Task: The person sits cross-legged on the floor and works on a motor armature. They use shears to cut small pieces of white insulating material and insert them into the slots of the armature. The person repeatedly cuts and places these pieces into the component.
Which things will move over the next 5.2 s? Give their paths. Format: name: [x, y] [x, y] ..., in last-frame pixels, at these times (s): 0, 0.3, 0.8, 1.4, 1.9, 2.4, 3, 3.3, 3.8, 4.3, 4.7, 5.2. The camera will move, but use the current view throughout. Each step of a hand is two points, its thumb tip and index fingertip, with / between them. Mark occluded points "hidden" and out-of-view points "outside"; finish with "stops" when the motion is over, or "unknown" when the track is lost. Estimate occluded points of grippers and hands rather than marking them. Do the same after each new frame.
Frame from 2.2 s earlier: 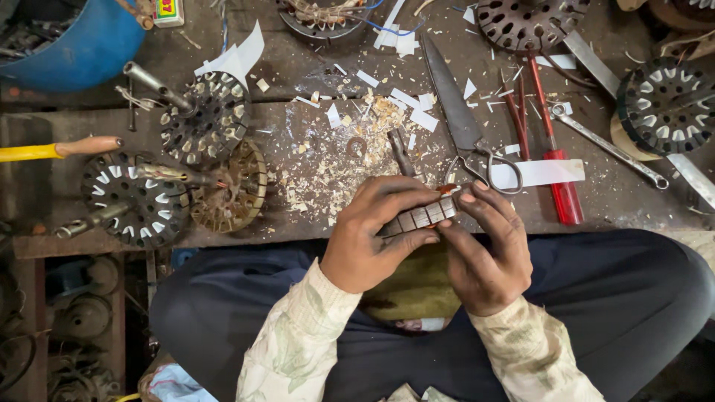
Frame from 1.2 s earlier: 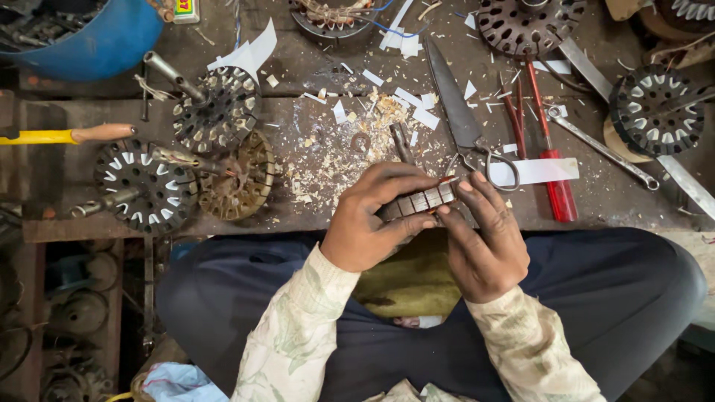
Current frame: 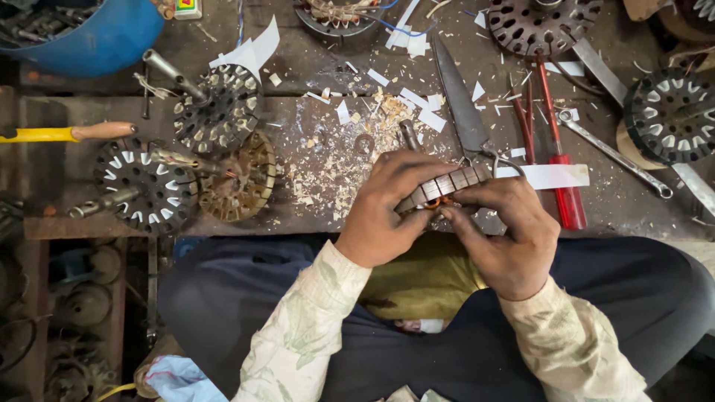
motor armature with orange windings: [442, 188] [444, 189] [440, 191] [441, 193] [442, 194] [442, 194] [444, 194] [443, 197] [447, 172] [431, 167] stops
left hand: [431, 210]/[448, 167] [432, 212]/[451, 170] [434, 214]/[452, 169] [437, 215]/[452, 170] [436, 217]/[455, 172] [435, 218]/[455, 171] [437, 220]/[455, 172] [436, 220]/[456, 173] [420, 183]/[438, 147] [398, 166]/[409, 131] [403, 189]/[388, 161] [405, 188]/[387, 160]
right hand: [451, 211]/[465, 191] [452, 214]/[461, 195] [452, 211]/[462, 197] [460, 214]/[467, 204] [472, 217]/[466, 206] [470, 218]/[465, 204] [458, 213]/[466, 198] [461, 215]/[467, 200] [463, 188]/[474, 164] [458, 191]/[471, 160] [452, 198]/[439, 173] [433, 203]/[449, 169]

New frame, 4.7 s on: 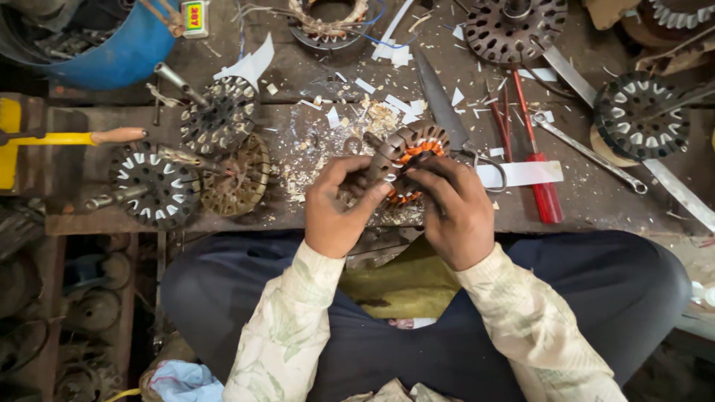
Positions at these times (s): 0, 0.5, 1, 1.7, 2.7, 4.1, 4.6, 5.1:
motor armature with orange windings: [411, 165] [409, 162] [411, 167] [411, 169] [407, 170] [383, 213] [392, 198] [352, 201]
left hand: [385, 186]/[371, 162] [388, 187]/[371, 162] [386, 189]/[377, 159] [386, 182]/[375, 154] [378, 178]/[367, 158] [304, 227]/[349, 150] [381, 199]/[349, 145] [331, 188]/[304, 154]
right hand: [429, 193]/[415, 169] [412, 197]/[423, 165] [414, 180]/[425, 173] [393, 248]/[395, 239] [488, 183]/[494, 161] [425, 196]/[414, 151] [428, 169]/[398, 141] [430, 158]/[430, 146]

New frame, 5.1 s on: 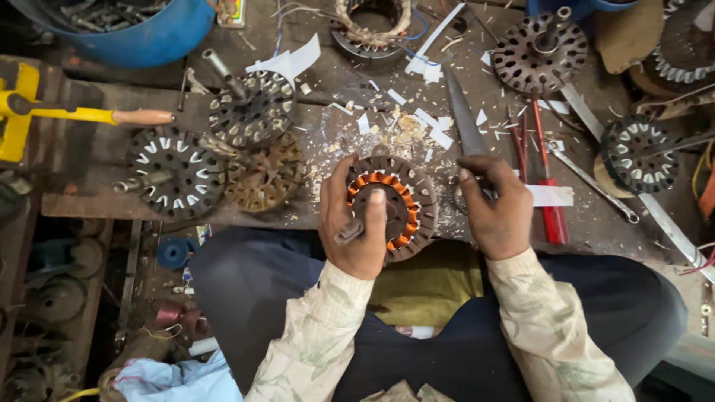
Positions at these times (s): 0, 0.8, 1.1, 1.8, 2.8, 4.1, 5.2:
motor armature with orange windings: [389, 209] [425, 173] [441, 160] [418, 132] [419, 110] stops
large metal shears: [471, 140] [471, 140] [471, 140] [482, 148] [670, 153] [580, 176] [450, 220]
long white insulation strip: [547, 195] [547, 195] [547, 195] [547, 195] [560, 186] [488, 58] [499, 136]
left hand: [379, 193]/[348, 157] [440, 219]/[369, 147] [419, 224]/[382, 144] [385, 105]/[389, 92] [491, 223]/[505, 194] [402, 129]/[393, 102] [446, 157]/[440, 136]
right hand: [466, 174]/[466, 163] [464, 197]/[470, 162] [479, 167]/[478, 139] [489, 196]/[510, 171] [620, 224]/[655, 181] [579, 257]/[518, 200] [427, 282]/[429, 236]

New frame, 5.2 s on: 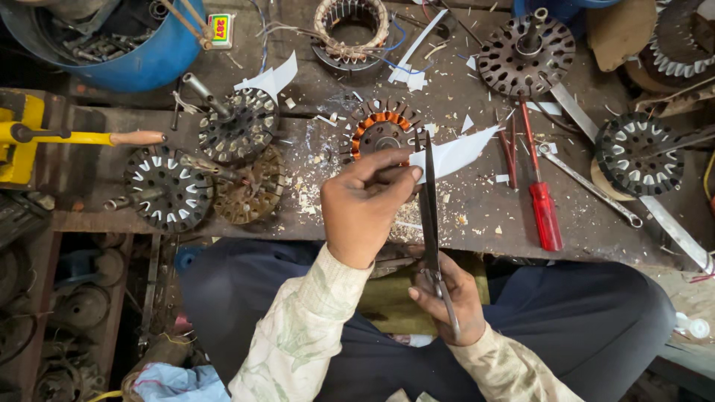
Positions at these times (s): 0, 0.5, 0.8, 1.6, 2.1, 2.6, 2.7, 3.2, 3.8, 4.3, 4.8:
large metal shears: [431, 234] [432, 233] [434, 233] [435, 230] [428, 231] [450, 220] [481, 203] [469, 166] stops
long white insulation strip: [456, 154] [456, 162] [446, 173] stops
small white insulation piece: hidden [417, 162] [406, 161] [410, 165] [415, 171] [413, 163] [405, 164] [378, 168] [460, 242] [464, 243] [478, 230]
left hand: [413, 175]/[408, 154] [413, 172]/[408, 151] [398, 167]/[399, 141] [402, 167]/[405, 150] [408, 174]/[405, 159] [410, 175]/[403, 152] [404, 176]/[396, 151] [379, 176]/[379, 160] [455, 241]/[460, 233] [453, 238]/[450, 232] [470, 248]/[466, 226]
right hand: [410, 297]/[413, 251] [412, 291]/[414, 253] [412, 295]/[416, 248] [414, 291]/[415, 244] [410, 293]/[410, 244] [422, 275]/[432, 253] [455, 246]/[470, 219] [472, 209]/[486, 183] [460, 251]/[469, 238] [467, 253]/[473, 242] [484, 245]/[489, 233]

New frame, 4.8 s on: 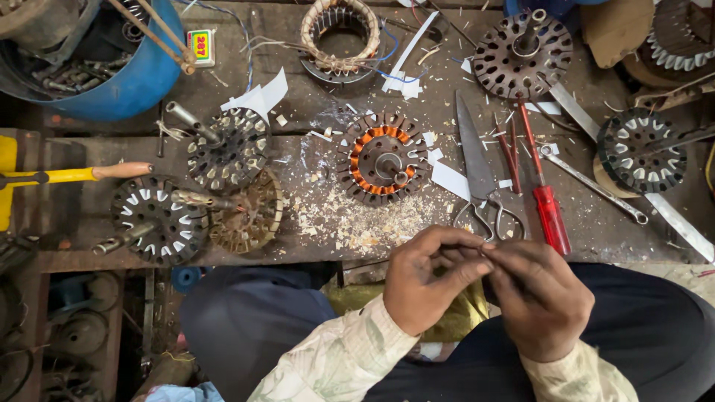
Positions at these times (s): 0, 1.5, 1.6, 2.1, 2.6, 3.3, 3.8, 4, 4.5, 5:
motor armature with orange windings: [384, 159] [387, 162] [389, 161] [415, 202] [406, 198] [411, 195] [423, 194] [418, 189] [438, 180] [433, 178]
small white insulation piece: [488, 248] hidden [478, 229] [436, 218] [440, 214] [447, 209] [418, 200] [432, 204] stops
left hand: [481, 268]/[476, 244] [381, 131]/[358, 111] [380, 140]/[362, 120] [402, 224]/[411, 174] [401, 216]/[410, 176] [402, 205]/[402, 166] [401, 205]/[400, 168] [402, 207]/[399, 168] [415, 205]/[424, 167] [415, 205]/[425, 167]
right hand: [496, 264]/[500, 251] [487, 260]/[488, 243] [486, 250]/[485, 233] [437, 220]/[444, 204] [433, 223]/[427, 206] [443, 210]/[456, 197] [423, 207]/[428, 204] [437, 211]/[445, 207] [436, 210]/[440, 205] [431, 211]/[435, 208]

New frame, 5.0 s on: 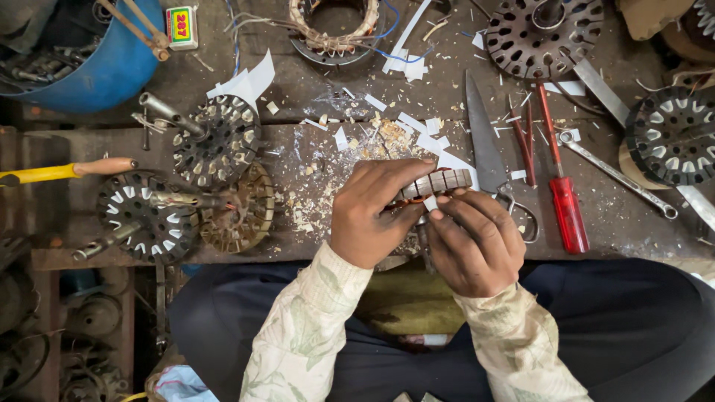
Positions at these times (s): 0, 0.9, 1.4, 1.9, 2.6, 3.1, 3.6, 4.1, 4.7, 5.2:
motor armature with orange windings: [431, 185] [434, 188] [447, 185] [448, 185] [446, 188] [447, 191] [444, 190] [446, 185] stops
small white insulation piece: [430, 203] [429, 204] [458, 195] [458, 195] hidden hidden hidden hidden [453, 191] [452, 192]
left hand: [418, 203]/[427, 163] [419, 206]/[430, 166] [436, 202]/[452, 161] [438, 203]/[452, 162] [440, 202]/[454, 162] [438, 203]/[455, 168] [437, 202]/[449, 164] stops
right hand: [434, 210]/[438, 210] [433, 214]/[436, 211] [461, 207]/[468, 197] [458, 209]/[466, 196] [466, 208]/[463, 194] [475, 214]/[465, 195] [470, 222]/[460, 195] [461, 212]/[460, 190] [458, 203]/[464, 196] [454, 209]/[460, 198]

